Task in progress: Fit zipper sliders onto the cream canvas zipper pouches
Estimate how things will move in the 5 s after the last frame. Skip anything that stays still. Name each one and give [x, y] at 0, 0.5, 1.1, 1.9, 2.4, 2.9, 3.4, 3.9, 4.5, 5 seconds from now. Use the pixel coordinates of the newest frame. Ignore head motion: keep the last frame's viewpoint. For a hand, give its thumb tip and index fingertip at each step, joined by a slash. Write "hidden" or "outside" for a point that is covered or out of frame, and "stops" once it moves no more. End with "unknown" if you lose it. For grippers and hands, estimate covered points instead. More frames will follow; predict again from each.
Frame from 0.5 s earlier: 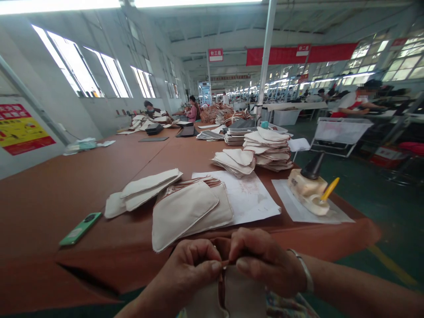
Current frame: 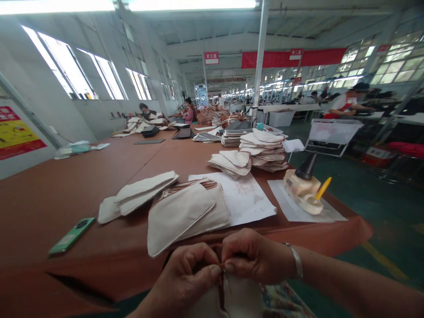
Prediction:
cream canvas zipper pouch: [229, 298] [231, 286] [236, 289] [225, 301] [231, 293] [209, 233] [238, 152] stops
cream canvas zipper pouch: [179, 216] [179, 216] [179, 216] [179, 216] [179, 216] [179, 216] [184, 213] [179, 221] [172, 234] [168, 263]
cream canvas zipper pouch: [217, 213] [217, 213] [217, 213] [217, 213] [217, 213] [217, 213] [217, 213] [216, 214] [216, 214] [195, 236]
left hand: [225, 270]/[215, 282] [208, 261]/[203, 260] [207, 262]/[214, 270] [223, 258]/[210, 281] [221, 256]/[210, 275] unknown
right hand: [227, 271]/[229, 272] [225, 249]/[228, 260] [219, 254]/[223, 267] [230, 265]/[229, 269] [227, 260]/[235, 261] [215, 192]/[214, 197] [224, 175]/[224, 173] [211, 198]/[212, 197] [207, 199]/[204, 192] [186, 239]/[180, 221]

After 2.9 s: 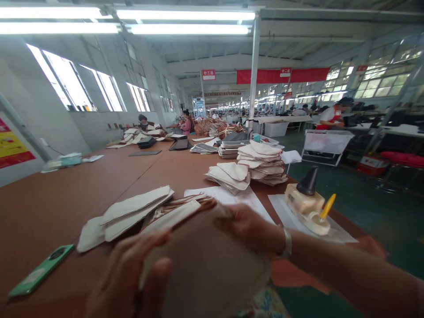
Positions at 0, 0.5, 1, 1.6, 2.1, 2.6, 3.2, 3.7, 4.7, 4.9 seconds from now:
cream canvas zipper pouch: [209, 265] [238, 166] stops
cream canvas zipper pouch: [174, 218] [181, 237] [174, 249] [163, 286] outside outside outside outside outside outside
cream canvas zipper pouch: [217, 237] [217, 237] [216, 238] [217, 240] [192, 268] [189, 262] stops
right hand: [217, 222]/[215, 226] [225, 193]/[225, 191] [211, 219]/[212, 217] [206, 222]/[203, 214] [182, 274]/[176, 249] [171, 286]/[150, 281] outside outside outside outside

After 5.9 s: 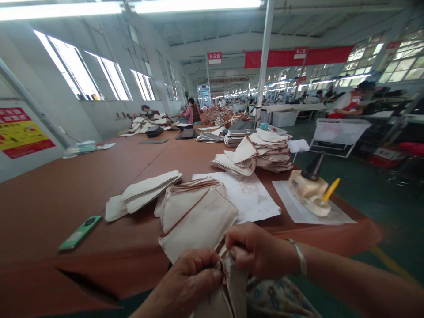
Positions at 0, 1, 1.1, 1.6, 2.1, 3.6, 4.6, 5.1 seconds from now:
cream canvas zipper pouch: [227, 293] [227, 299] [228, 300] [223, 302] [238, 301] [244, 294] [220, 296] [227, 291]
left hand: [226, 274]/[221, 285] [222, 270]/[219, 279] [220, 269]/[218, 279] [222, 271]/[217, 285] [227, 276]/[219, 286] [229, 277]/[226, 286] [214, 278]/[214, 270] [224, 286]/[227, 273]
right hand: [236, 260]/[231, 262] [228, 264]/[225, 266] [229, 265]/[224, 266] [238, 282]/[230, 289] [241, 242]/[233, 254] [245, 250]/[253, 261] [247, 275]/[251, 266] [232, 261]/[234, 260]

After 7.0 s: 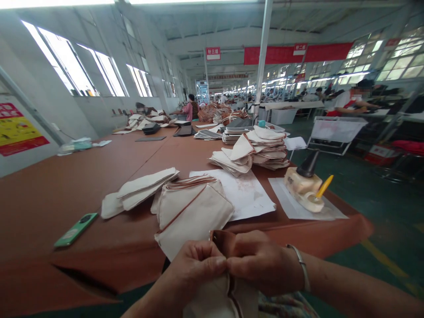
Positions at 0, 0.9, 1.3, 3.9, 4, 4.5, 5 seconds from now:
cream canvas zipper pouch: [222, 296] [235, 298] [230, 292] [234, 156] [235, 156] [238, 159] [238, 159]
cream canvas zipper pouch: [197, 220] [197, 220] [197, 220] [201, 217] [204, 217] [210, 262] [208, 279]
left hand: [226, 260]/[219, 273] [226, 267]/[218, 279] [224, 254]/[222, 275] [201, 195]/[203, 197] [203, 198]/[204, 200] [185, 255]/[194, 252] [203, 246]/[202, 255]
right hand: [237, 273]/[234, 276] [241, 275]/[241, 276] [235, 273]/[241, 273] [251, 159]/[256, 151] [247, 162]/[249, 155] [216, 236]/[206, 238] [213, 247]/[213, 253]

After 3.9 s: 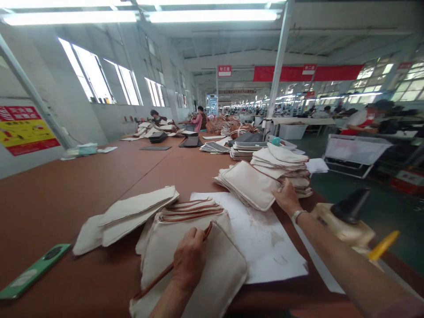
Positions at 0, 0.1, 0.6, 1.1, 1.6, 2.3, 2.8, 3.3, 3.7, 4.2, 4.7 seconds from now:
cream canvas zipper pouch: [250, 184] [252, 185] [261, 195] stops
cream canvas zipper pouch: [202, 274] [208, 282] outside outside outside outside outside outside outside hidden outside
left hand: [204, 242]/[207, 245] [208, 254]/[209, 258] outside outside outside outside outside outside outside outside outside
right hand: [273, 190]/[279, 179] [270, 196]/[270, 185] unknown

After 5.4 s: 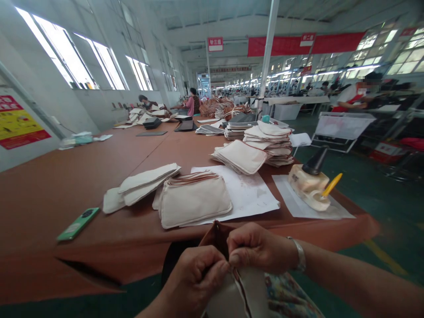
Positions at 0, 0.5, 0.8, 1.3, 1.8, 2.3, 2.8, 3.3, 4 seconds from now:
cream canvas zipper pouch: [238, 292] [251, 296] [225, 306] [203, 301] [216, 290] [225, 282] [226, 286] [226, 295] [232, 299]
left hand: [231, 264]/[217, 285] [230, 291]/[212, 298] [178, 297]/[186, 288] [218, 299]/[210, 281] [222, 269]/[214, 264] [222, 257]/[219, 263] [225, 259]/[219, 263] [221, 268]/[218, 272] [227, 272]/[220, 284]
right hand: [234, 267]/[240, 269] [239, 273]/[227, 252] [241, 299]/[245, 291] [227, 254]/[213, 239] [222, 261]/[226, 263] [225, 241]/[233, 256] [223, 254]/[229, 261] [229, 263]/[227, 267] [238, 254]/[236, 262]

